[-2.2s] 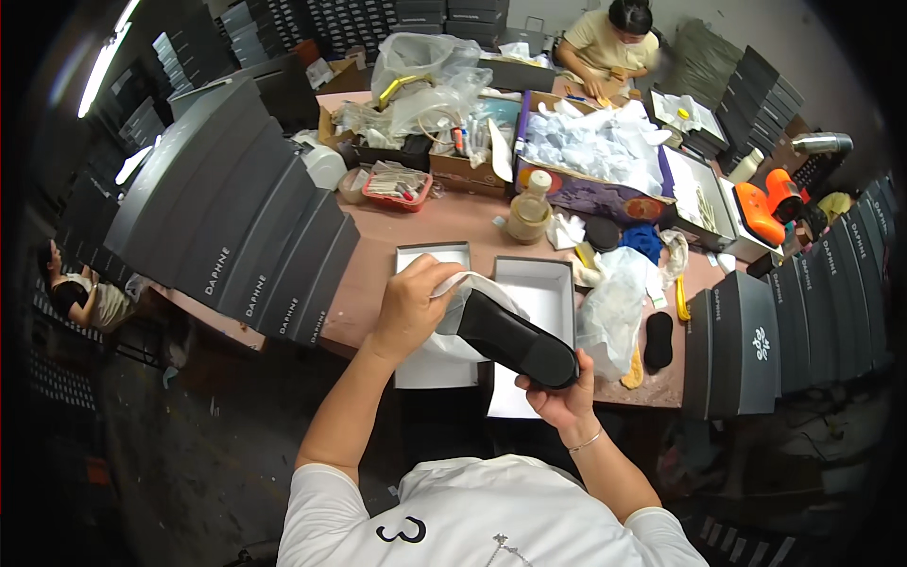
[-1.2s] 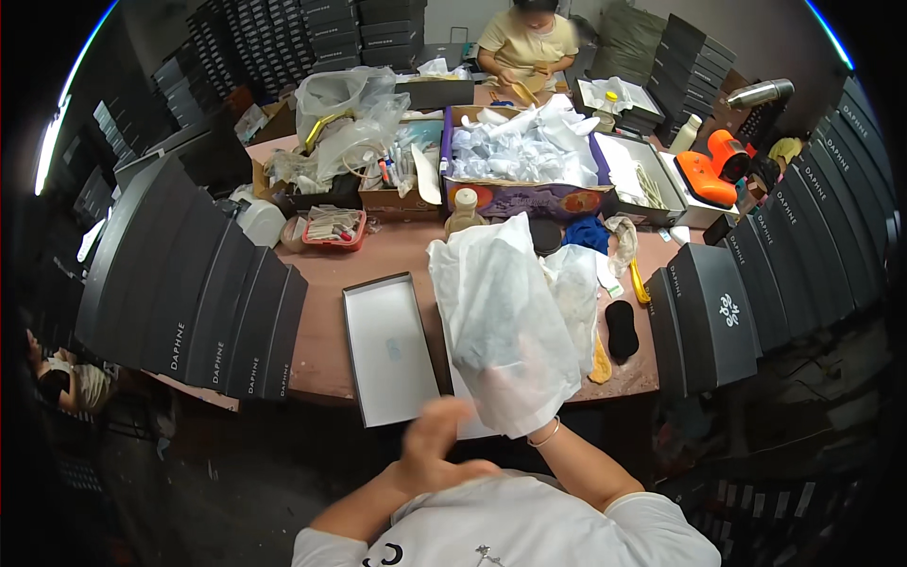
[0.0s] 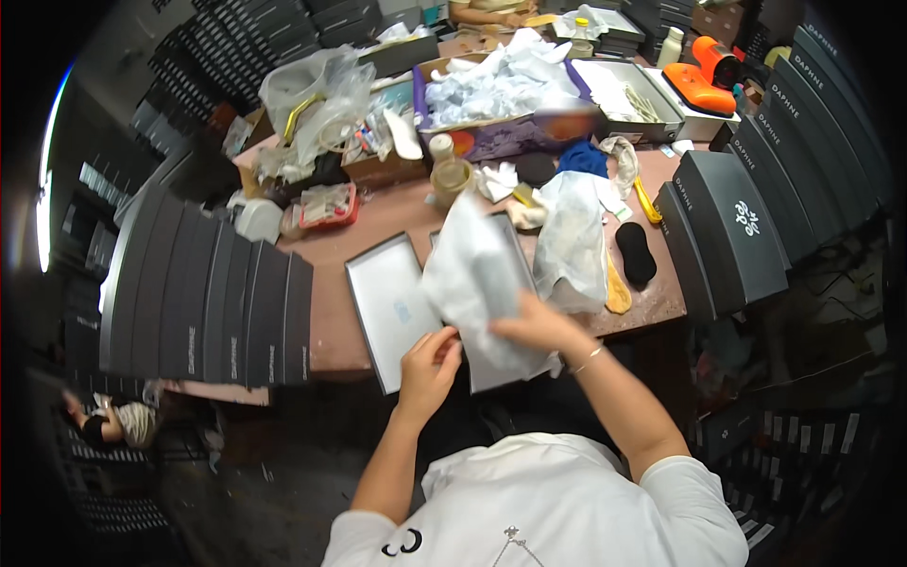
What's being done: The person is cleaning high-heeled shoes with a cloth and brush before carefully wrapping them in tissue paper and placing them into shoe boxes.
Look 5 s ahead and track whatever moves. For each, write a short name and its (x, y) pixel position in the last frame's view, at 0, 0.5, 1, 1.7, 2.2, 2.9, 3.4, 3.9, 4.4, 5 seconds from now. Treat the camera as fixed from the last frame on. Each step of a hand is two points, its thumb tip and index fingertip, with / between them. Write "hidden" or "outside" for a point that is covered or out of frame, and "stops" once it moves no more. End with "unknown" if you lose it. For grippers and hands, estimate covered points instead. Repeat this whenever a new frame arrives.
white translucent shoe bag: (478, 288) (467, 316) (474, 298) stops
black high-heeled shoe: hidden hidden (531, 261) (486, 295) (484, 286) (485, 293) (489, 297) (419, 271) (497, 376) (588, 272)
crumpled white shoe bag: (571, 241) (571, 241) (542, 207) (496, 290) (487, 293) (489, 303) (475, 275) (433, 295) (482, 371) (358, 97)
left hand: (460, 347)/(459, 328) (517, 322)/(519, 306) (505, 250)/(541, 258) (456, 261)/(453, 232) (468, 334)/(462, 312) (480, 361)/(476, 359) (487, 319)/(487, 310) (415, 325)/(425, 301) (437, 389)/(455, 358) (341, 119)/(338, 94)
right hand: (495, 332)/(497, 307) (591, 283)/(581, 252) (531, 256)/(515, 239) (521, 355)/(530, 308) (504, 306)/(506, 260) (492, 290)/(487, 259) (503, 275)/(501, 236) (493, 383)/(482, 363) (550, 373)/(515, 328) (601, 298)/(617, 275)

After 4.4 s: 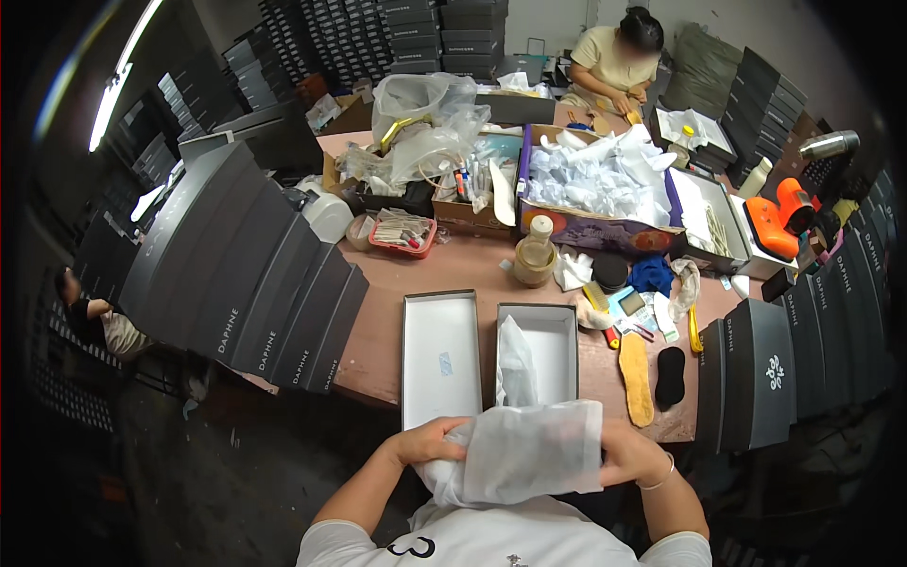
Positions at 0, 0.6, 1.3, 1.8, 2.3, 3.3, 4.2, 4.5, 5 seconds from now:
black high-heeled shoe: (517, 454) (623, 379) (601, 412) (601, 412) (601, 412) (629, 404) (569, 391) (564, 370) (589, 372)
crumpled white shoe bag: (517, 454) (495, 152) (485, 166) (496, 168) stops
smooth white shoe bag: hidden hidden (691, 203) (732, 184) (601, 317) (504, 330) (478, 324) (542, 353) (594, 367)
left hand: (468, 455)/(489, 429) (472, 170)/(478, 143) (478, 205)/(485, 194) (467, 241)/(478, 224) (570, 413)/(575, 378) (478, 332)/(473, 332) (499, 377)/(506, 353) (558, 443)/(585, 422) (518, 441)/(506, 381)
right hand: (579, 476)/(564, 429) (632, 413)/(652, 396) (703, 238)/(698, 220) (753, 206)/(753, 210) (583, 289)/(584, 294) (648, 469)/(637, 432) (640, 408)/(596, 407) (611, 409)/(581, 380) (573, 433)/(579, 394)

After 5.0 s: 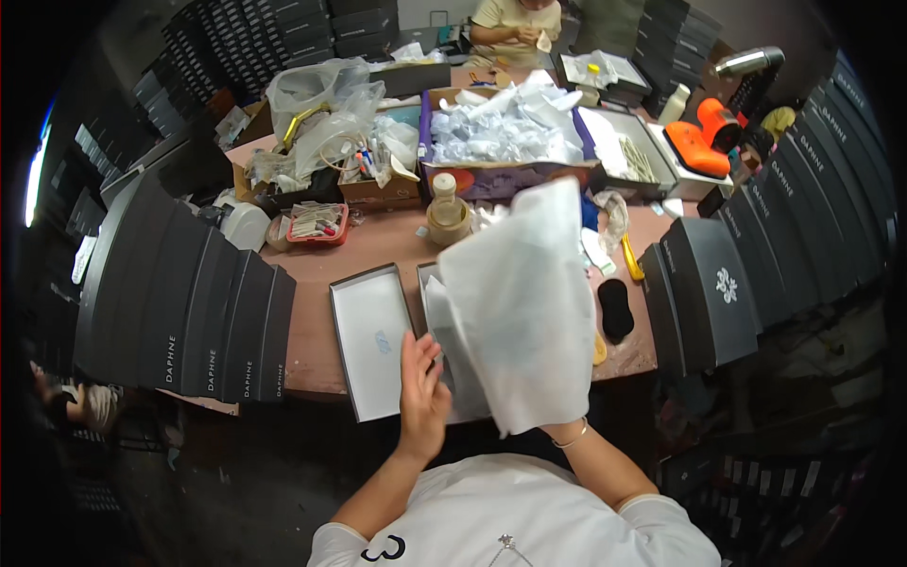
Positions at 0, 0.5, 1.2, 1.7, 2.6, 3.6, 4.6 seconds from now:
black high-heeled shoe: (527, 319) (435, 379) hidden hidden hidden hidden hidden
smooth white shoe bag: (520, 309) (458, 359) (466, 338) (466, 338) (473, 338) (439, 309) (469, 341)
bunch of paper tags: (595, 248) (595, 248) (595, 248) (581, 249) (553, 234) (607, 314) (629, 320)
left hand: (457, 399)/(434, 342) (377, 393)/(376, 323) (473, 383)/(447, 348) (478, 379)/(464, 353) (381, 378)/(370, 360) (423, 301)/(429, 282) (427, 364)/(445, 358)
right hand: (516, 381)/(512, 341) (544, 421)/(526, 359) (589, 263)/(582, 261) (575, 252)/(587, 241) (569, 229)/(562, 222) (618, 318)/(612, 306) (638, 326)/(633, 306)

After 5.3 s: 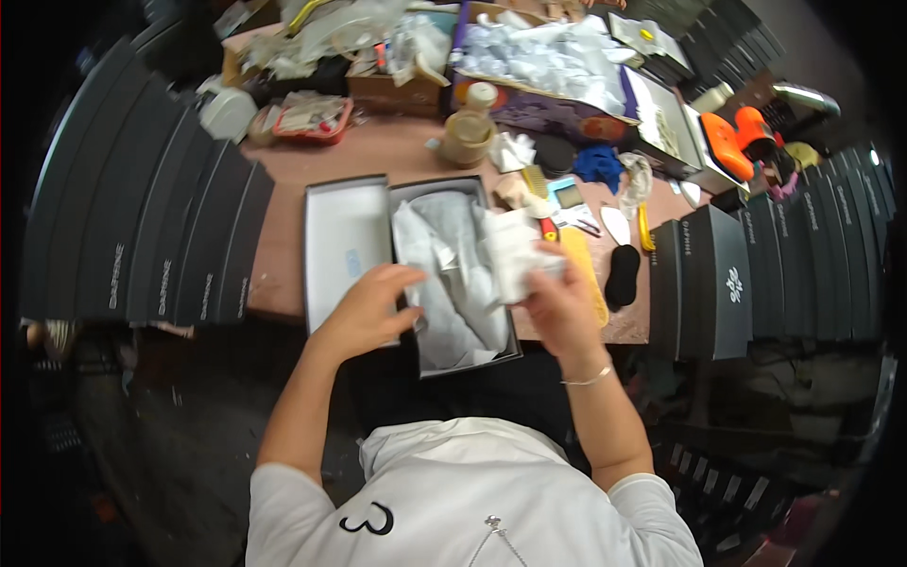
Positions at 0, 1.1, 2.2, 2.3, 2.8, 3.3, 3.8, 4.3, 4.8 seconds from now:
white translucent shoe bag: (429, 283) (429, 283) (422, 277) (416, 276) (427, 254) (413, 283) (426, 291) stops
smooth white shoe bag: (468, 262) (468, 262) (458, 257) (455, 257) (463, 222) (448, 272) (462, 272) stops
bunch of paper tags: (514, 255) (427, 290) (423, 259) (418, 253) (423, 256) (431, 262) stops
small white-green desiccant packet: hidden (607, 228) hidden hidden hidden (459, 264) (461, 265) hidden hidden
shoe box lid with white interior: (349, 258) (349, 258) (349, 258) (349, 258) (349, 258) (349, 258) (347, 266) (313, 209) (326, 248)
left hand: (411, 309)/(420, 280) (437, 327)/(435, 302) (441, 313)/(440, 310) (444, 307)/(442, 307) (474, 263)/(473, 262) (436, 327)/(457, 313) (397, 316)/(389, 295) (325, 300)/(315, 282) (432, 319)/(422, 275)
right hand: (530, 271)/(531, 240) (626, 209)/(631, 207) (462, 264)/(441, 226) (461, 256)/(436, 219) (508, 200)/(476, 149) (480, 274)/(472, 240) (471, 296)/(472, 260) (433, 227)/(419, 213) (432, 232)/(435, 227)

